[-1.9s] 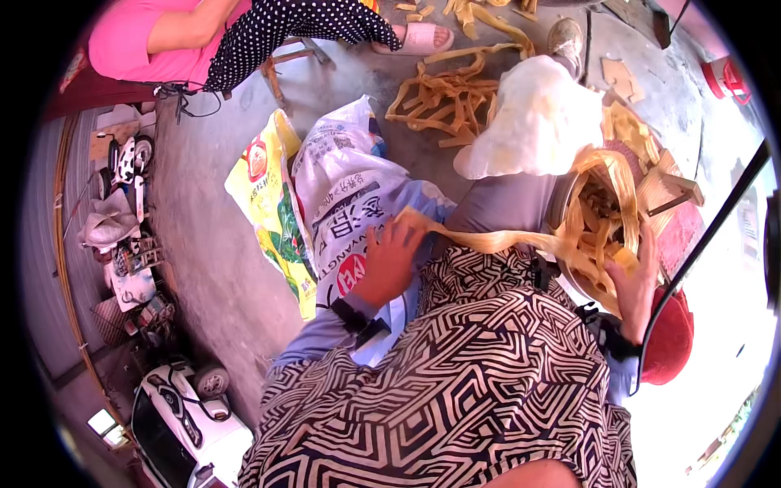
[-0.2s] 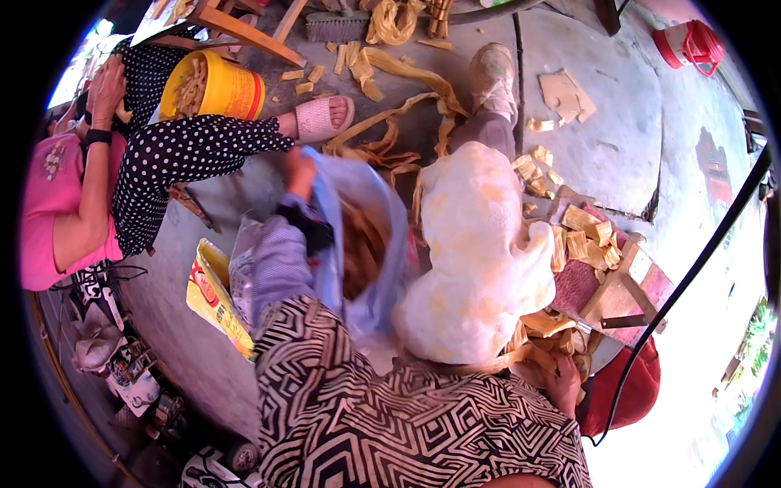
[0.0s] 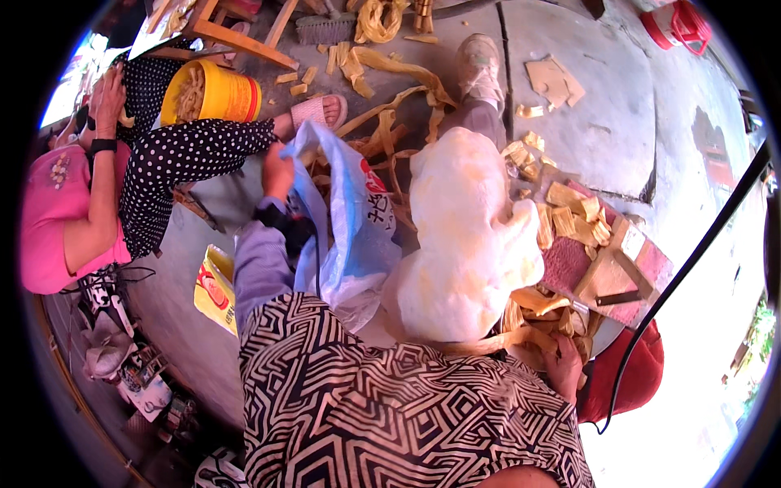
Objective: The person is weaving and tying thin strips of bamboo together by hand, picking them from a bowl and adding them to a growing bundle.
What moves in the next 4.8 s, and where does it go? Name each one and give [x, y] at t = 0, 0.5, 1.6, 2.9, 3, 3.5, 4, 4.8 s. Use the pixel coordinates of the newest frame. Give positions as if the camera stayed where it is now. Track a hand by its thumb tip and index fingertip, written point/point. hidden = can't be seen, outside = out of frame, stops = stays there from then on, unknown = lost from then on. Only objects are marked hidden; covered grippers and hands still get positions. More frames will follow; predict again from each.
white and blue printed sack: [338, 226] [318, 244] stops
long flat yellow strip: [498, 343] [482, 330] [482, 333] [565, 474] [558, 479] [507, 334] [465, 316] [563, 340]
tangle of yellow strips: [390, 137] [395, 132] [379, 103] stops
left hand: [292, 154]/[289, 145] [389, 172]/[386, 159] [398, 149]/[394, 135] [654, 472]/[652, 466] outside/[648, 477] [493, 341]/[495, 345] [456, 327]/[456, 330] [560, 351]/[567, 341]
right hand: [548, 350]/[557, 334] [548, 346]/[556, 330] [547, 349]/[553, 336] [508, 462]/[505, 449] [546, 455]/[543, 447] [543, 421]/[555, 393] [543, 405]/[545, 401] [587, 367]/[583, 362]

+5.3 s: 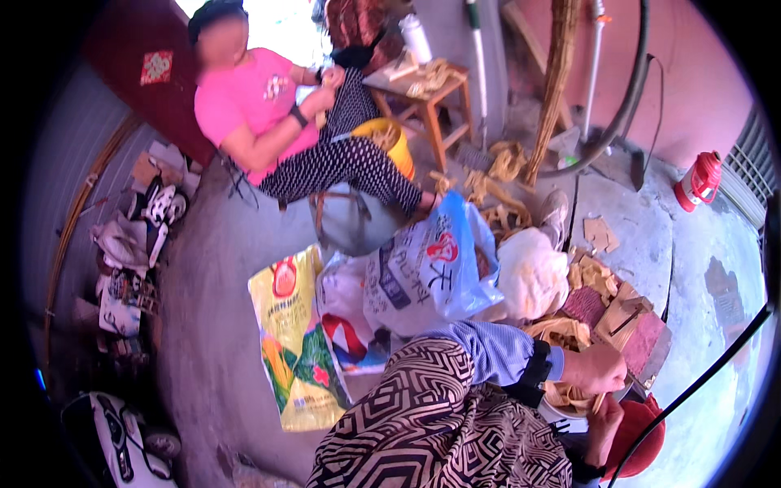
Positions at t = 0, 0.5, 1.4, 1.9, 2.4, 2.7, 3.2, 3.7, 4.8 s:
long flat yellow strip: [598, 400] [617, 364] [592, 395] [598, 380] [596, 363] [606, 369] [614, 332] [595, 329] [624, 373]
left hand: [617, 388]/[606, 384] [602, 372]/[611, 370] [587, 399]/[597, 392] [592, 373]/[584, 385] [589, 373]/[584, 370] [600, 360]/[589, 366] [605, 319]/[603, 317] [586, 323]/[588, 328] [619, 363]/[614, 363]
right hand: [603, 393]/[590, 404] [619, 374]/[622, 373] [589, 396]/[587, 386] [612, 375]/[613, 374] [587, 380]/[594, 377] [617, 380]/[610, 385] [630, 345]/[629, 343] [601, 343]/[611, 344] [634, 377]/[644, 368]

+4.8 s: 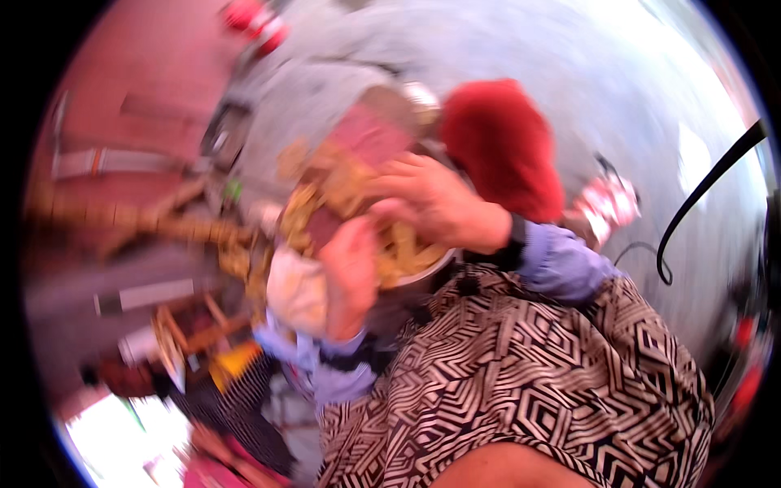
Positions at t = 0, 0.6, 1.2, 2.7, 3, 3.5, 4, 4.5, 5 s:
long flat yellow strip: [381, 217] [393, 218] hidden [405, 237] [365, 237] [399, 238] [414, 250] [350, 197] [360, 248]
left hand: [369, 226]/[376, 221] [368, 228]/[375, 216] [409, 224]/[402, 222] [394, 254]/[393, 260] [356, 250]/[369, 264] [387, 255]/[390, 246] [407, 258]/[404, 250] [337, 218]/[346, 220] [338, 222]/[347, 230]
right hand: [379, 212]/[370, 193] [379, 215]/[384, 225] [416, 181]/[421, 187] [423, 228]/[425, 225] [388, 191]/[371, 169] [404, 222]/[441, 234] [412, 242]/[438, 252] [373, 164]/[394, 158] [415, 164]/[417, 161]

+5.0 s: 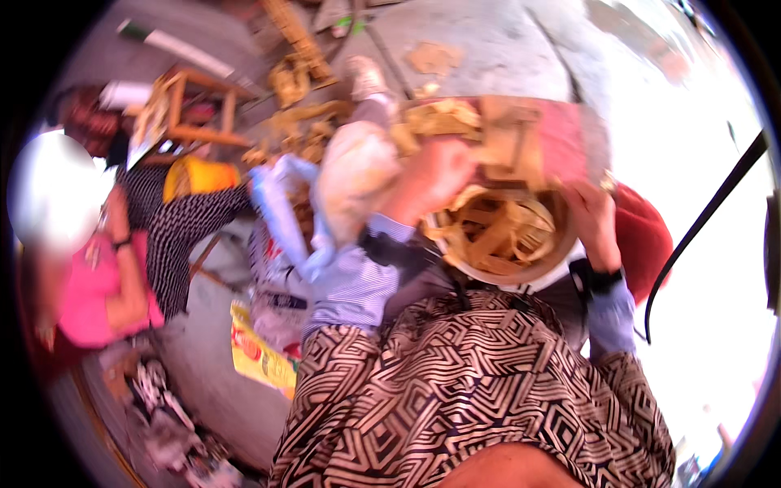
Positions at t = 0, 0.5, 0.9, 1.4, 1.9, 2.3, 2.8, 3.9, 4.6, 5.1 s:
long flat yellow strip: [464, 195] [507, 229] [531, 191] [519, 215] [524, 210] [514, 197] [519, 204] [509, 158] [511, 173] [488, 201]
left hand: [473, 159]/[465, 168] [506, 212]/[511, 216] [525, 216]/[535, 210] [511, 219]/[520, 199] [515, 215]/[517, 230] [487, 209]/[491, 204] [507, 225]/[512, 217] [487, 155]/[491, 155] [519, 188]/[519, 187] [510, 223]/[506, 218]
right hand: [566, 190]/[566, 188] [523, 222]/[524, 227] [524, 189]/[521, 174] [517, 208]/[497, 209] [543, 189]/[547, 184] [539, 204]/[546, 186] [532, 210]/[531, 197] [540, 160]/[538, 159] [520, 200]/[521, 206] [532, 213]/[534, 209]

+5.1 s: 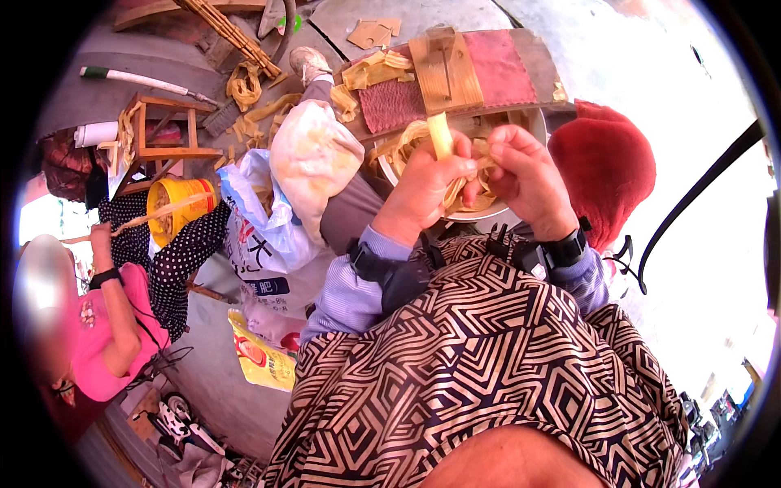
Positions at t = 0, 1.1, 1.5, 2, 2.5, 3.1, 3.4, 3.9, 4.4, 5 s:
long flat yellow strip: [442, 140] [549, 144] [498, 139] [486, 158] [485, 155] [496, 154] [485, 157] [462, 93] [436, 91] [461, 115]
left hand: [472, 159]/[467, 154] [512, 124]/[523, 138] [494, 162]/[506, 144] [489, 167]/[492, 137] [475, 164]/[478, 173] [477, 163]/[472, 161] [479, 160]/[472, 159] [444, 98]/[445, 101] [432, 85]/[425, 85] [481, 131]/[482, 131]
right hand: [495, 143]/[496, 139] [528, 126]/[514, 129] [510, 136]/[496, 118] [485, 156]/[472, 154] [505, 117]/[503, 112] [504, 171]/[499, 157] [502, 164]/[487, 141] [492, 92]/[492, 91] [494, 85]/[489, 78] [489, 144]/[497, 145]

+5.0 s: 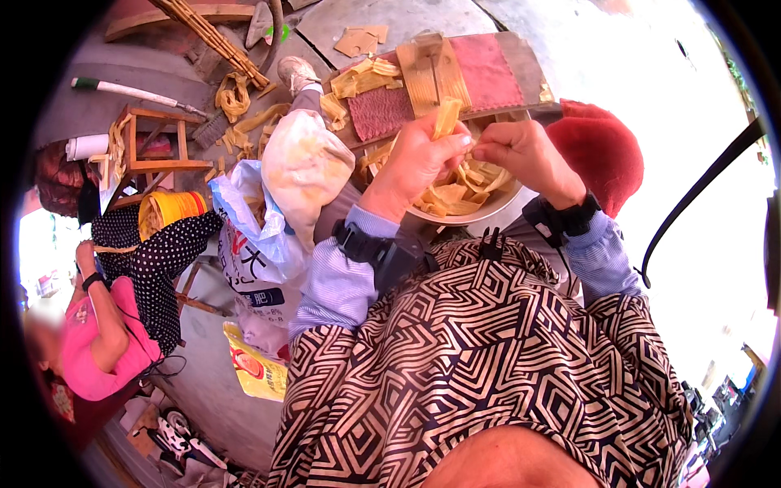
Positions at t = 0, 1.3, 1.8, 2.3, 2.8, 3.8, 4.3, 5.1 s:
long flat yellow strip: [448, 122] [482, 137] [470, 174] [478, 144] [453, 156] [449, 92] [417, 107] [493, 153]
left hand: [468, 137]/[469, 137] [487, 159]/[494, 153] [454, 180]/[475, 157] [476, 151]/[471, 158] [443, 177]/[445, 176] [425, 92]/[428, 92] [405, 107]/[403, 108] [481, 151]/[492, 160]
right hand: [476, 150]/[484, 151] [483, 143]/[474, 125] [464, 174]/[451, 182] [485, 157]/[485, 147] [482, 160]/[475, 131] [484, 88]/[478, 82] [490, 110]/[487, 100] [475, 152]/[463, 150]

